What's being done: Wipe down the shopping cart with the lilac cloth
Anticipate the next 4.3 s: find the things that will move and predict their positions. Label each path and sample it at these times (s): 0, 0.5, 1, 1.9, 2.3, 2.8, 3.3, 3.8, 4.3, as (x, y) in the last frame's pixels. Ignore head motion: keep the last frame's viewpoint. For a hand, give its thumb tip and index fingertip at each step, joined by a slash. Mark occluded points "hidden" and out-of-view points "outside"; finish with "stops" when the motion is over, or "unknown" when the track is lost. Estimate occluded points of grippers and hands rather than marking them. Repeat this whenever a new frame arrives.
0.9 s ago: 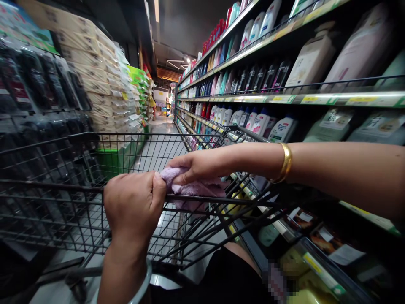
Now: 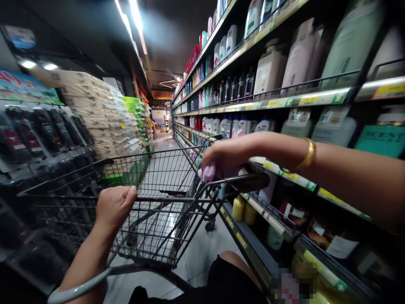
black wire shopping cart: (144, 203) (139, 198) (157, 210) (166, 284) (170, 262) (168, 249) (175, 247) (176, 250) (176, 256)
lilac cloth: (208, 171) (223, 163) (209, 151) (149, 173) (161, 161) (156, 162) (168, 161) (205, 161) (205, 169)
left hand: (134, 186)/(124, 205) (191, 177)/(193, 173) (228, 175)/(216, 187) (95, 246)/(77, 272) (75, 232)/(58, 252) (53, 224)/(49, 242) (135, 193)/(120, 200) (119, 197)/(107, 208) (99, 208)/(90, 218)
right hand: (211, 166)/(206, 172) (231, 166)/(223, 172) (216, 157)/(204, 151) (159, 176)/(153, 166) (165, 168)/(163, 158) (158, 172)/(155, 161) (169, 176)/(166, 158) (196, 167)/(185, 151) (211, 175)/(199, 160)

